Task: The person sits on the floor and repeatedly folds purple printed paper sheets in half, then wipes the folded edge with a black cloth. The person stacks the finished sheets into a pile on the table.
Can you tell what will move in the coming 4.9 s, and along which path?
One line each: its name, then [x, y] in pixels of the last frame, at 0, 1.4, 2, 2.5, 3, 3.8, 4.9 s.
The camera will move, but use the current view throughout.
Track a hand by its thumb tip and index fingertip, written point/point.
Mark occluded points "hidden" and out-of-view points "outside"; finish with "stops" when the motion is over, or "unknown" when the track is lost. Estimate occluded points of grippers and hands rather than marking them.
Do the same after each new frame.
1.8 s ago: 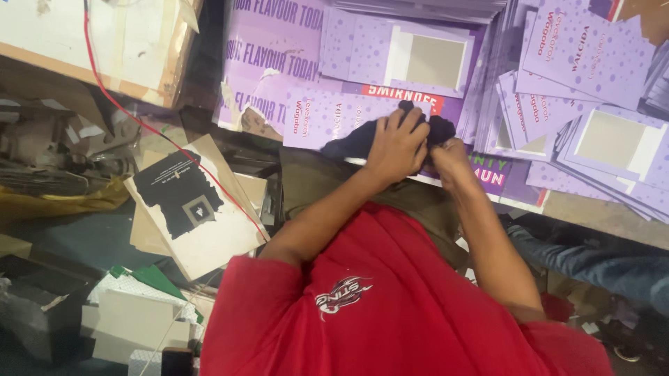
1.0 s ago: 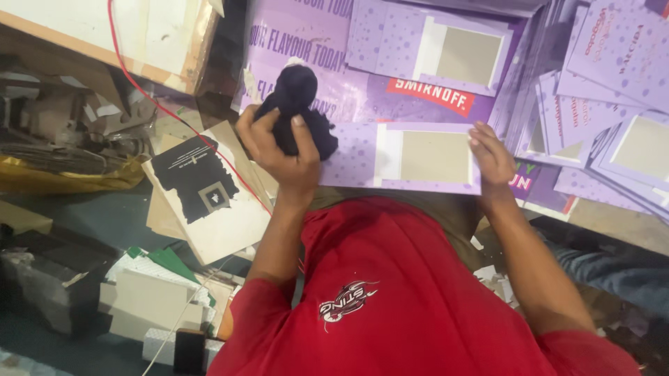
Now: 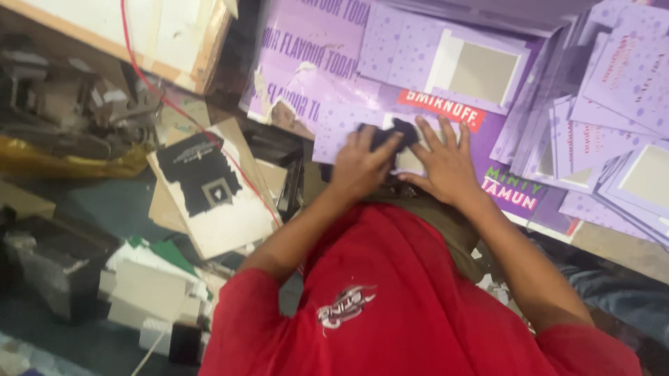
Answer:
black cloth: [378, 144] [291, 77] [291, 77] [291, 77] [291, 77] [291, 77] [305, 53]
purple printed paper sheet: [385, 144] [414, 135] [387, 142] [386, 135] [433, 51] [434, 44] [434, 44]
purple printed paper sheet: [630, 73] [630, 73] [630, 73] [630, 73] [630, 73] [668, 84] [436, 140]
left hand: [386, 150]/[396, 125] [405, 147]/[402, 117] [342, 129]/[337, 122] [322, 123]/[313, 118] [385, 37]/[376, 6] [596, 62]/[566, 50] [357, 90]/[349, 59]
right hand: [398, 179]/[406, 140] [393, 164]/[388, 134] [370, 163]/[358, 136] [374, 184]/[362, 132] [493, 116]/[522, 82] [544, 133]/[580, 109] [485, 168]/[484, 152]

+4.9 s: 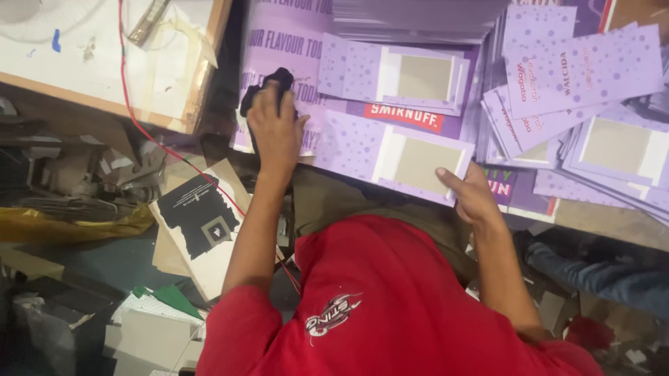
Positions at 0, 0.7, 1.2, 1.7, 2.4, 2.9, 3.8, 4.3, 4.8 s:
black cloth: [268, 99] [362, 143] [268, 106] [365, 145] [244, 112] [259, 118] stops
purple printed paper sheet: [392, 155] [380, 147] [379, 146] [340, 156] [362, 140] [355, 143] [366, 149] [356, 155] [380, 152]
left hand: [307, 121]/[293, 97] [378, 142]/[380, 127] [270, 105]/[261, 94] [369, 156]/[366, 136] [298, 117]/[274, 98] [326, 135]/[287, 115] [313, 146]/[303, 126] [300, 152]/[304, 139] [376, 157]/[371, 135]
right hand: [439, 173]/[438, 159] [425, 157]/[429, 141] [424, 159]/[431, 144] [398, 174]/[392, 172] [409, 159]/[410, 148] [369, 172]/[360, 147] [351, 170]/[340, 150] [351, 168]/[345, 154] [361, 170]/[357, 165]

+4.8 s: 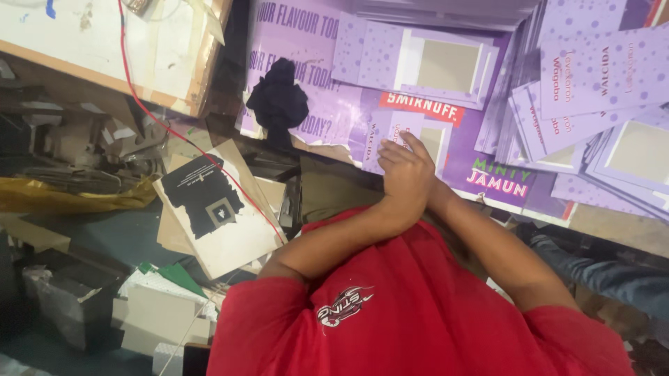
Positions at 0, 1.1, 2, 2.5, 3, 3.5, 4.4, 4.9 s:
black cloth: [277, 101] [277, 101] [277, 101] [281, 89] [348, 120] [256, 110] [273, 75] [270, 100]
purple printed paper sheet: [406, 144] [415, 65] [410, 58] stops
purple printed paper sheet: [609, 71] [609, 71] [602, 56] [389, 124] [381, 123] [369, 150] [354, 133] [373, 130]
left hand: [403, 151]/[400, 128] [350, 59]/[344, 52] [543, 45]/[527, 24] [323, 95]/[305, 76] [371, 108]/[373, 91] [261, 111]/[249, 99] [281, 75]/[269, 56] [346, 120]/[307, 97]
right hand: [383, 161]/[380, 156] [428, 117]/[432, 96] [444, 113]/[452, 91] [442, 146]/[434, 142] [437, 143]/[428, 149] [436, 158]/[438, 159] [430, 164]/[411, 148] [386, 171]/[376, 146]

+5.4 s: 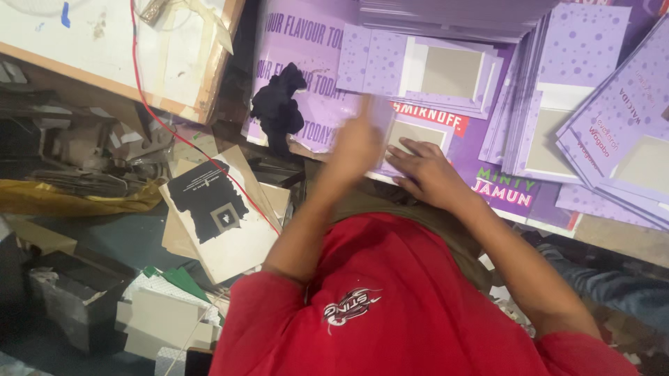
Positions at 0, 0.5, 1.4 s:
purple printed paper sheet: [402, 141] [383, 143] [396, 144]
left hand: [380, 136]/[370, 98] [342, 136]/[332, 116] [365, 152]/[364, 132]
right hand: [397, 181]/[390, 161] [374, 176]/[364, 149] [373, 160]/[372, 139]

